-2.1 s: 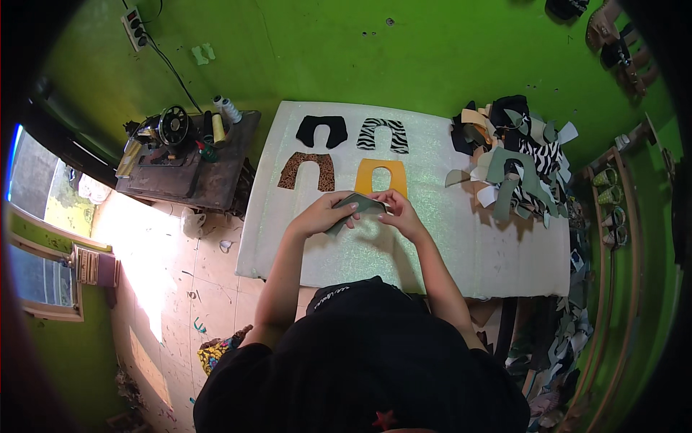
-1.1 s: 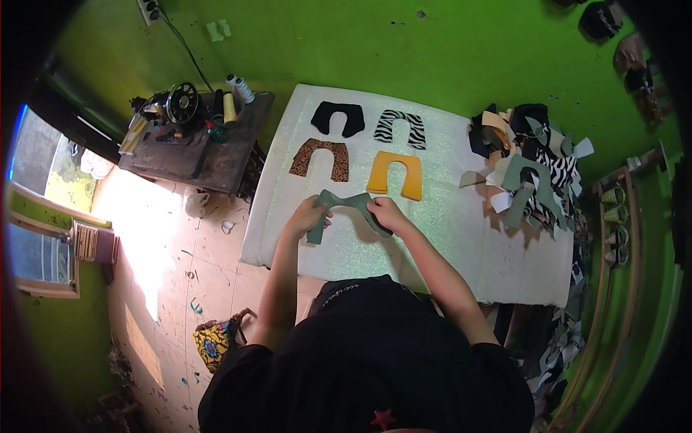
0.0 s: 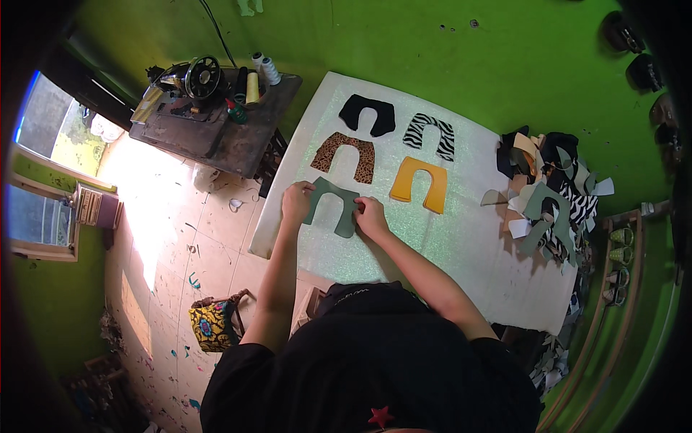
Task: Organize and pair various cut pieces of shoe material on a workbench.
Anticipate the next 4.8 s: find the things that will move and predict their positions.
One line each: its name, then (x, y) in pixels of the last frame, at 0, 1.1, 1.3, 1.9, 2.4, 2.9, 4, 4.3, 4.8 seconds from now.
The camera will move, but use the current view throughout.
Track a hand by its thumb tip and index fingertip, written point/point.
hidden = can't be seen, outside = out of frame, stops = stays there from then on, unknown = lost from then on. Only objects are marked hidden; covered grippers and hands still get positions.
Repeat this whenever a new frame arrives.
green U-shaped shoe upper pieces: (547, 204) (547, 204) (547, 204) (547, 204) (547, 204) (541, 199) (560, 201) (556, 234) (536, 225)
left hand: (308, 192)/(310, 188) (359, 218)/(350, 192) (363, 218)/(354, 191) (481, 236)/(488, 213) (531, 229)/(534, 211) (532, 223)/(528, 218) (556, 172)/(555, 176) (541, 188)/(541, 194) (539, 210)/(544, 213)
right hand: (356, 211)/(357, 200) (391, 224)/(393, 214) (422, 223)/(424, 215) (511, 243)/(516, 236) (561, 228)/(566, 224) (552, 211)/(559, 213) (597, 228)/(594, 228) (578, 236)/(571, 235) (557, 223)/(554, 222)

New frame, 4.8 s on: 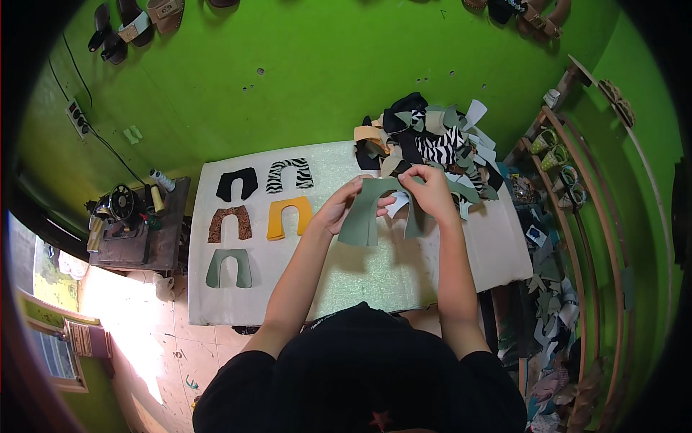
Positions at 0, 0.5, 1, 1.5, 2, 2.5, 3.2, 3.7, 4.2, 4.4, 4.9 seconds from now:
green U-shaped shoe upper pieces: (378, 193) (374, 200) (370, 206) (371, 213) (360, 206) (357, 207) (347, 197) (331, 212) (303, 215) (291, 221) (248, 226)
left hand: (359, 178)/(378, 178) (367, 200)/(379, 182) (368, 198)/(387, 191) (378, 207)/(385, 203) (345, 196)/(348, 196) (350, 199)/(346, 201) (341, 190)/(338, 195) (316, 196)/(315, 203) (303, 216)/(285, 216) (291, 219)/(275, 220) (242, 231)/(244, 230)
right hand: (402, 177)/(406, 179) (398, 187)/(400, 190) (399, 202)/(398, 186) (402, 233)/(376, 212) (379, 217)/(387, 210) (373, 217)/(381, 204) (373, 204)/(360, 205) (343, 221)/(340, 212) (328, 222)/(331, 201) (302, 227)/(308, 216) (275, 217)/(280, 214)

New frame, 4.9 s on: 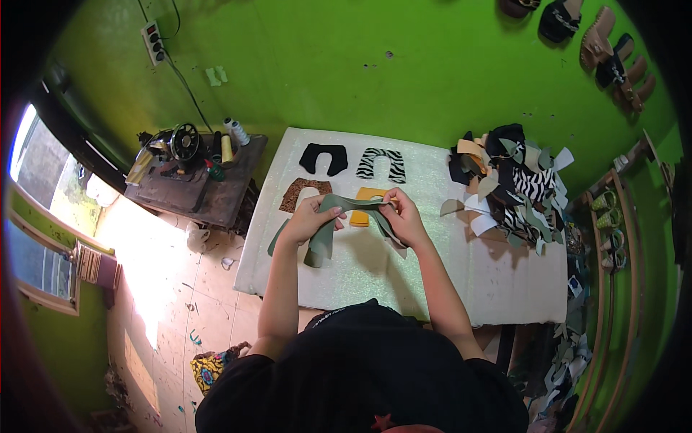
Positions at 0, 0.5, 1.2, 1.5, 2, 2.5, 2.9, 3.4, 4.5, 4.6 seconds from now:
green U-shaped shoe upper pieces: (348, 207) (335, 214) (347, 212) (345, 209) (349, 218) (351, 217) (349, 223) (355, 227) (311, 247) (309, 251)
left hand: (341, 211)/(340, 210) (325, 227)/(328, 216) (339, 206)/(344, 214) (335, 204)/(338, 209) (341, 225)/(334, 219) (337, 209)/(342, 206) (349, 218)/(345, 217) (354, 238)/(355, 229) (299, 246)/(302, 239) (299, 255)/(304, 252)
right hand: (380, 205)/(385, 204) (357, 218)/(358, 209) (361, 223)/(363, 217) (367, 215)/(360, 225) (368, 211)/(373, 198) (372, 213)/(373, 212) (365, 222)/(370, 209) (374, 214)/(374, 213) (325, 237)/(325, 241) (323, 238)/(323, 241)

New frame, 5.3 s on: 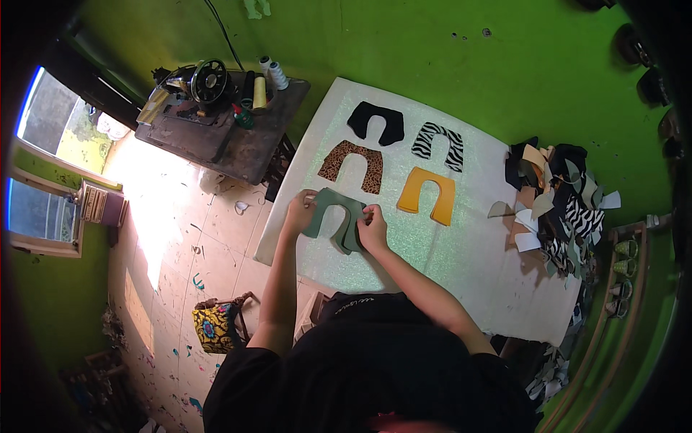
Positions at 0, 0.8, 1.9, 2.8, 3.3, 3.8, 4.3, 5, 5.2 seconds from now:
left hand: (315, 204)/(316, 195) (325, 214)/(322, 192) (339, 239)/(336, 232) (340, 239)/(338, 234) (339, 240)/(334, 231) (352, 248)/(349, 228) (348, 240)/(341, 232) (348, 243)/(345, 231) (332, 229)/(325, 210)
right hand: (359, 219)/(366, 211) (356, 225)/(362, 215) (364, 219)/(373, 213) (361, 227)/(371, 218) (362, 233)/(367, 233) (369, 218)/(371, 219) (363, 224)/(366, 229) (363, 216)/(369, 211) (364, 218)/(371, 211)

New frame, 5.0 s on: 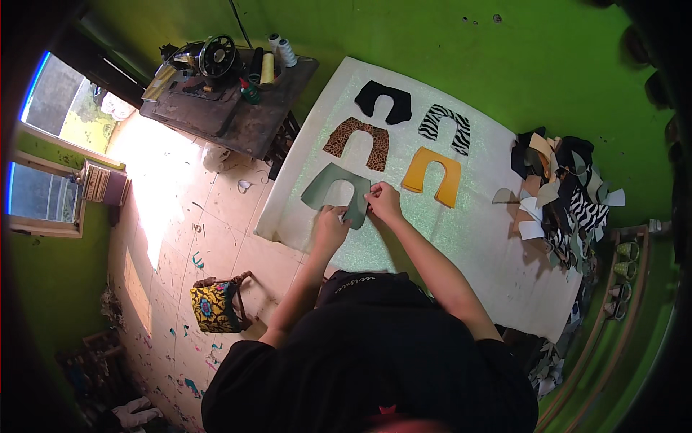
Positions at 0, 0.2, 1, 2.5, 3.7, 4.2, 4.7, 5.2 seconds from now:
zebra-print shoe upper piece: (587, 213) (587, 213) (587, 213) (587, 213) (585, 221) (539, 253) (501, 231) (471, 216)
left hand: (349, 222)/(346, 209) (333, 206)/(326, 186) (321, 195)/(316, 182) (553, 227)/(558, 214) (591, 218)/(587, 207) (554, 249)/(550, 240) (490, 238)/(493, 210) (452, 212)/(457, 203)
right hand: (365, 195)/(372, 190) (366, 197)/(373, 190) (367, 202)/(370, 192) (577, 217)/(584, 211) (580, 238)/(583, 238) (557, 250)/(553, 228) (515, 232)/(513, 232) (489, 218)/(492, 226)

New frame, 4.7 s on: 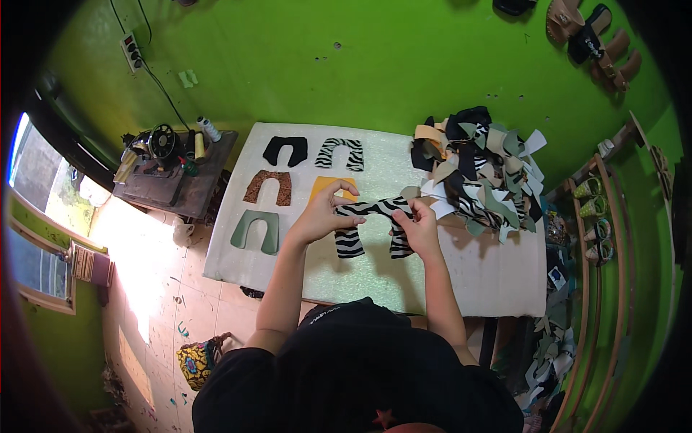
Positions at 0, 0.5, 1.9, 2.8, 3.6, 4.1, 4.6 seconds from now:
zebra-print shoe upper piece: (372, 212) (338, 208) (345, 149) stops
left hand: (360, 221)/(355, 196) (320, 211)/(329, 203) (325, 155)/(325, 150) (337, 167)/(334, 153) (330, 180)/(329, 165) (360, 239)/(366, 229) (412, 223)/(415, 215)
right hand: (393, 210)/(396, 212) (358, 206)/(367, 213) (359, 154)/(368, 150) (354, 156)/(357, 146) (365, 188)/(366, 182) (408, 234)/(408, 230) (494, 214)/(502, 203)

